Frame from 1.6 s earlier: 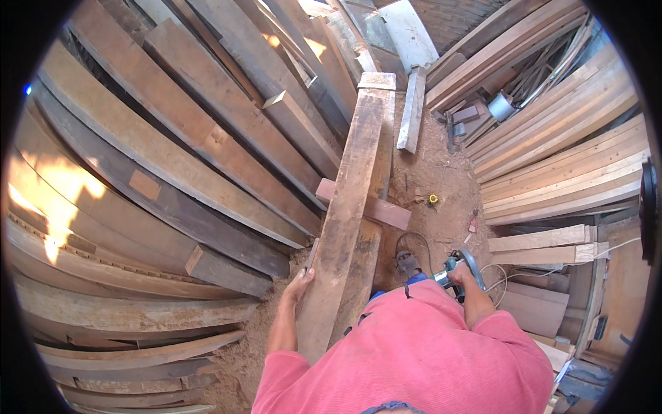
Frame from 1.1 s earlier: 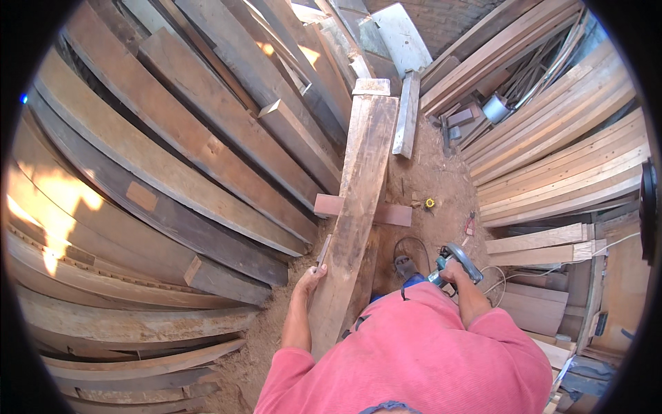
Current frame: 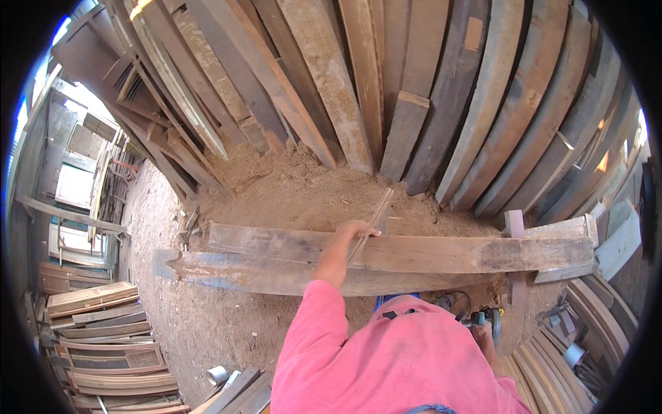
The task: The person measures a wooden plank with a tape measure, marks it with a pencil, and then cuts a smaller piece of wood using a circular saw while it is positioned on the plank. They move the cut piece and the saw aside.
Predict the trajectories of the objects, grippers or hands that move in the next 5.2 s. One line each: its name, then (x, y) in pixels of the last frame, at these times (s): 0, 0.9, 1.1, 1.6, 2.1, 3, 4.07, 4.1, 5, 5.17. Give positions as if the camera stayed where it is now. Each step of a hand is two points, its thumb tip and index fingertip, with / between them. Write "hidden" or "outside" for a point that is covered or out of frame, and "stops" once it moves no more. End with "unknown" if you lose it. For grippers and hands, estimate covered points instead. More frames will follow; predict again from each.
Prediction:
teal circular saw: (486, 323) (476, 318) (475, 327) (471, 327) (474, 325) (478, 338) (513, 345) (518, 344) (548, 310) (548, 315)
short wooden saw guide board: (373, 223) (357, 224) (361, 224) (355, 226) (355, 233) (451, 239) (494, 233) (493, 233) (497, 219) (497, 219)
long thick wooden plank: (398, 253) (412, 252) (417, 256) (423, 257) (422, 259) (459, 267) (448, 265) (448, 265) (438, 266) (438, 256)
left hand: (378, 236)/(367, 232) (357, 234)/(352, 238) (362, 235)/(356, 238) (358, 240)/(354, 244) (357, 247)/(363, 250) (440, 277)/(437, 251) (460, 284)/(487, 276) (461, 283)/(487, 275) (455, 280)/(473, 254) (460, 268)/(475, 241)
right hand: (474, 326)/(475, 328) (463, 317)/(466, 317) (460, 325)/(463, 325) (460, 323)/(464, 324) (463, 322)/(467, 323) (463, 343)/(465, 340) (512, 345)/(513, 344) (517, 343)/(518, 341) (550, 308)/(551, 307) (550, 313)/(551, 312)

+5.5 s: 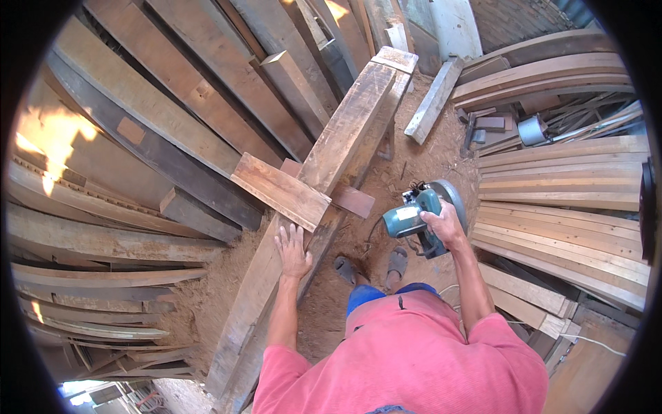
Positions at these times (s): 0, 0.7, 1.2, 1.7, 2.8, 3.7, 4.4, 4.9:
teal circular saw: (425, 215) (432, 225) (433, 222) (396, 175) (359, 149) (358, 153) (364, 155) (379, 196)
left hand: (304, 254)/(297, 226) (309, 248)/(310, 223) (308, 247)/(306, 222) (317, 249)/(318, 225) (324, 247)/(325, 229) (322, 252)/(325, 231) (324, 248)/(323, 226) (318, 244)/(315, 224)
right hand: (423, 214)/(425, 209) (432, 225)/(432, 219) (429, 228)/(429, 221) (399, 183)/(402, 173) (358, 159)/(370, 155) (359, 161)/(369, 156) (362, 167)/(363, 156) (378, 210)/(376, 198)

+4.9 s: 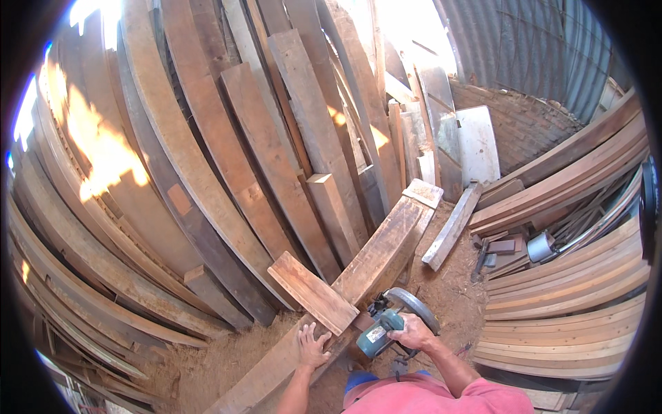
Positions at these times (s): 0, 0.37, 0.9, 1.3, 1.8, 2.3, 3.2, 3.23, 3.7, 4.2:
teal circular saw: (393, 323) (393, 325) (385, 321) (377, 321) (373, 323) (362, 327) (345, 321) (344, 320) (337, 316) (328, 309)
left hand: (329, 353)/(330, 336) (328, 352)/(330, 335) (330, 352)/(332, 334) (329, 352)/(331, 335) (329, 354)/(305, 327) stops
right hand: (390, 335)/(390, 324) (394, 336)/(392, 324) (384, 334)/(382, 321) (376, 338)/(375, 324) (377, 337)/(378, 323) (370, 343)/(369, 333) (353, 338)/(351, 329) (353, 337)/(350, 329) (345, 330)/(344, 323) (335, 323)/(333, 315)

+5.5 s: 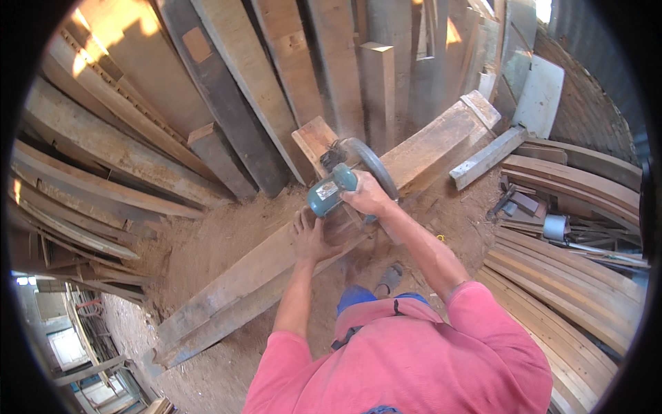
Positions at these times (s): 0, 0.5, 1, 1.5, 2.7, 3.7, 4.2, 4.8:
teal circular saw: (346, 181) (349, 177) (426, 222) (461, 287) (431, 272) (426, 265) stops
thick wooden plank offcut: hidden hidden (423, 149) (423, 149) (423, 149) (442, 154) (435, 172) (412, 188)
left hand: (338, 249)/(319, 211) (336, 247)/(317, 213) (336, 245)/(319, 211) (323, 247)/(308, 210) (285, 262)/(273, 240) (335, 254)/(318, 217) (343, 248)/(324, 209) (345, 263)/(333, 228)
right hand: (345, 194)/(344, 182) (342, 193)/(343, 182) (421, 241)/(427, 220) (460, 288)/(463, 284) (416, 281)/(416, 281) (443, 168)/(431, 163) (461, 178)/(438, 161) (421, 194)/(406, 191)

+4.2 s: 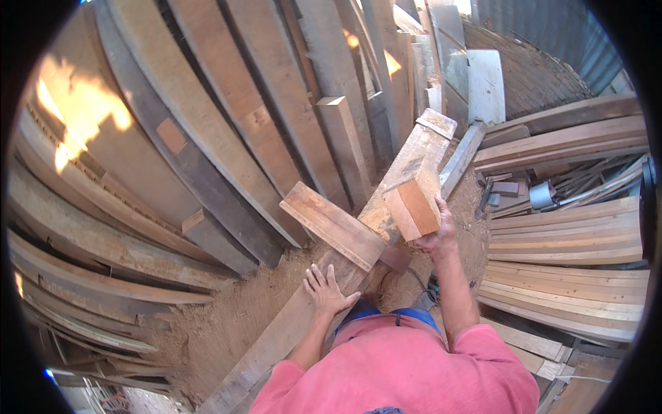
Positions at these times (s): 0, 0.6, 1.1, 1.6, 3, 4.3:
thick wooden plank offcut: (414, 199) (399, 219) (401, 214) (314, 241) (280, 339) (274, 331)
left hand: (356, 294)/(327, 265) (362, 306)/(340, 279) (350, 302)/(323, 285) (310, 275)/(296, 258) (267, 370)/(287, 356) (315, 292)/(283, 282)
right hand: (438, 195)/(414, 189) (408, 222)/(395, 224) (414, 215)/(396, 218) (383, 288)/(365, 249) (316, 300)/(305, 276) (393, 222)/(391, 215)

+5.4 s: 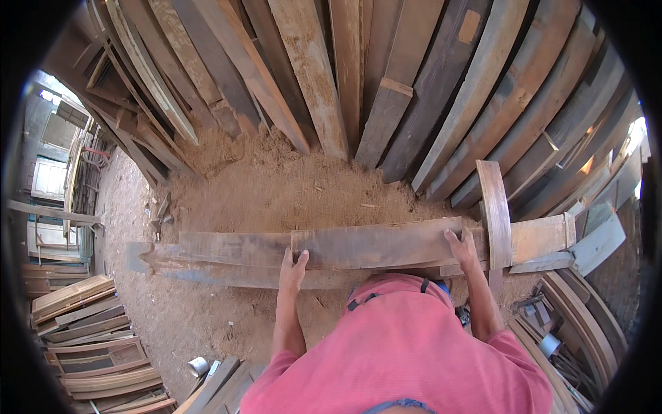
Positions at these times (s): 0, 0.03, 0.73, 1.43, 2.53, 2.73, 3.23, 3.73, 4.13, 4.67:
thick wooden plank offcut: (375, 245) (373, 243) (348, 223) (391, 179) (487, 356) (480, 374) (450, 390) (442, 399) (477, 387) (445, 408)
left hand: (306, 252)/(296, 245) (305, 252)/(295, 244) (306, 252)/(286, 205) (394, 240)/(388, 205) (508, 305)/(513, 296) (511, 325)/(508, 325) (488, 355)/(477, 361) (479, 372)/(463, 373) (494, 380)/(488, 380) (446, 389)/(462, 395)
right hand: (447, 228)/(452, 226) (446, 226)/(451, 224) (451, 232)/(464, 204) (416, 248)/(438, 185) (446, 405)/(463, 397) outside/(446, 410) outside outside (388, 393)/(383, 407) (436, 413)/outside

